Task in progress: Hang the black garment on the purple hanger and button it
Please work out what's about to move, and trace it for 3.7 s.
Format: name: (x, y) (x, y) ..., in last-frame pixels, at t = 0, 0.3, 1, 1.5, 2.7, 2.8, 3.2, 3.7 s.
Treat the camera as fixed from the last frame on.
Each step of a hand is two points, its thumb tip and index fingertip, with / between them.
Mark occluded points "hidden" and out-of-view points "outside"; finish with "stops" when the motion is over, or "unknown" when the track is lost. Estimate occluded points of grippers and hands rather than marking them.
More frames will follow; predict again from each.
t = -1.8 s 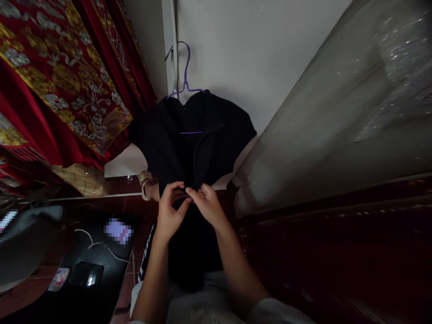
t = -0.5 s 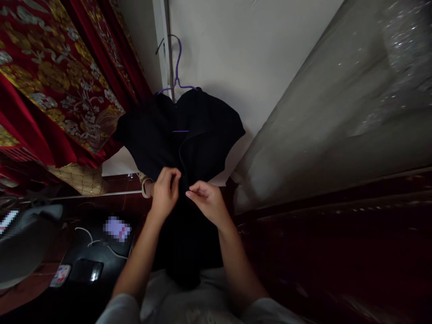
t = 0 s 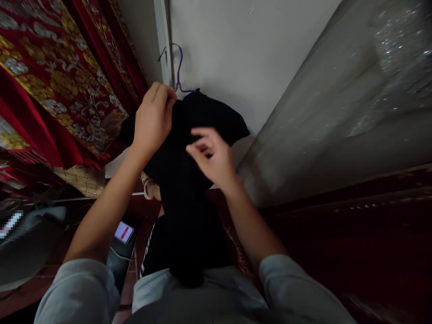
black garment: (182, 157) (180, 156) (198, 155) (177, 165) (183, 170) (180, 162) (171, 170) (178, 165)
left hand: (177, 96)/(177, 103) (181, 108)/(177, 113) (187, 158)/(198, 151) (146, 140)/(145, 142) (152, 175)/(147, 175) (144, 164)/(140, 170) (133, 158)/(139, 161) (133, 123)/(141, 124)
right hand: (185, 147)/(187, 135) (179, 110)/(184, 117) (291, 88)/(271, 103) (215, 143)/(218, 147) (196, 129)/(203, 129) (197, 114)/(200, 113) (186, 127)/(194, 132) (211, 129)/(219, 134)

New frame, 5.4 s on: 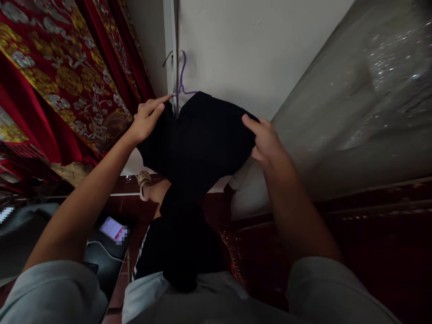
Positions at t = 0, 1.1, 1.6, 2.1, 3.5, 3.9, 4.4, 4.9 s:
black garment: (192, 153) (170, 170) (183, 147) (179, 152) (177, 157) (176, 152) (174, 152) (179, 150)
purple wire hanger: (182, 94) (132, 126) (167, 98) stops
left hand: (165, 104)/(169, 103) (131, 117)/(120, 108) (167, 157)/(171, 145) (168, 174)/(165, 183) (187, 195)/(176, 191) (178, 195)/(167, 190) (164, 188)/(154, 189) (171, 191)/(166, 188)
right hand: (245, 112)/(235, 116) (209, 118)/(203, 123) (247, 103)/(235, 105) (249, 126)/(248, 118) (193, 188)/(191, 189) (180, 193)/(182, 195) (171, 188)/(170, 192) (180, 187)/(177, 188)

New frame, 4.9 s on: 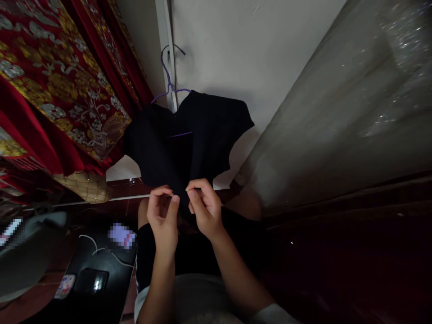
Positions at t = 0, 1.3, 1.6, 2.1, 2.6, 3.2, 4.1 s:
black garment: (184, 151) (195, 159) (200, 159) (182, 157) (190, 176) (186, 176) (200, 167)
left hand: (178, 195)/(173, 192) (179, 128)/(181, 116) (193, 109)/(186, 114) (123, 141)/(123, 148) (172, 143)/(173, 142) (163, 181)/(161, 184) (140, 155)/(139, 159)
right hand: (188, 190)/(184, 192) (184, 108)/(182, 115) (193, 113)/(185, 118) (181, 167)/(177, 170) (163, 170)/(162, 152) (181, 130)/(178, 123) (230, 121)/(244, 127)

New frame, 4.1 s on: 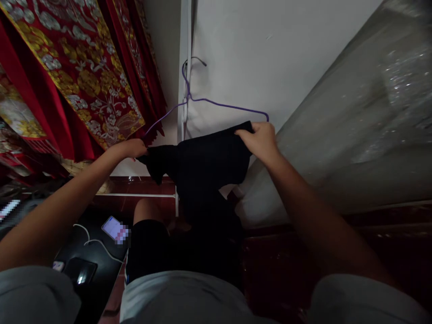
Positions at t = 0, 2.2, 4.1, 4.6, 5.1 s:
black garment: (201, 171) (204, 159) (197, 152) (187, 156) (202, 161)
purple wire hanger: (190, 108) (183, 101) (212, 87) (198, 91) (198, 91)
left hand: (146, 152)/(144, 156) (160, 113)/(160, 111) (155, 159)/(151, 153) (171, 167)/(154, 157) (185, 179)/(182, 178)

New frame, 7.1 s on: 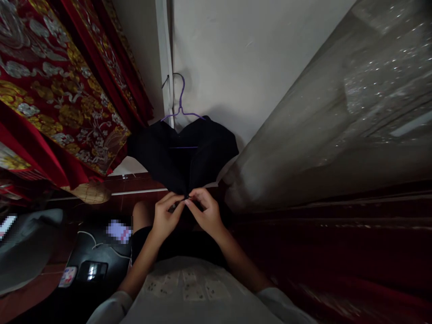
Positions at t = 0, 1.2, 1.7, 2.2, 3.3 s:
black garment: (185, 160) (191, 163) (182, 159) (190, 174) (175, 179)
left hand: (185, 201)/(188, 200) (186, 138)/(184, 135) (123, 123)/(136, 132) (151, 183)/(153, 190) unknown
right hand: (187, 200)/(188, 198) (188, 132)/(187, 134) (180, 172)/(179, 174) (181, 199)/(180, 198) (195, 146)/(205, 154)

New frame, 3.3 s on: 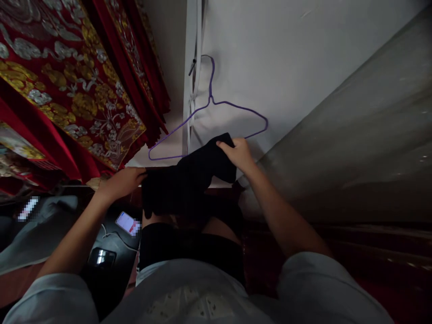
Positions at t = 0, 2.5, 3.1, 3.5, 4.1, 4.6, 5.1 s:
black garment: (189, 178) (235, 145) (179, 191) (185, 170) (202, 162) (196, 150) (198, 152)
purple wire hanger: (211, 112) (255, 60) (168, 167) (162, 118) (190, 110) stops
right hand: (215, 143)/(226, 153) (371, 124)/(333, 117) (214, 164)/(212, 155) (255, 110)/(246, 120) (273, 139)/(270, 140) (197, 194)/(197, 190) (200, 194)/(201, 194)

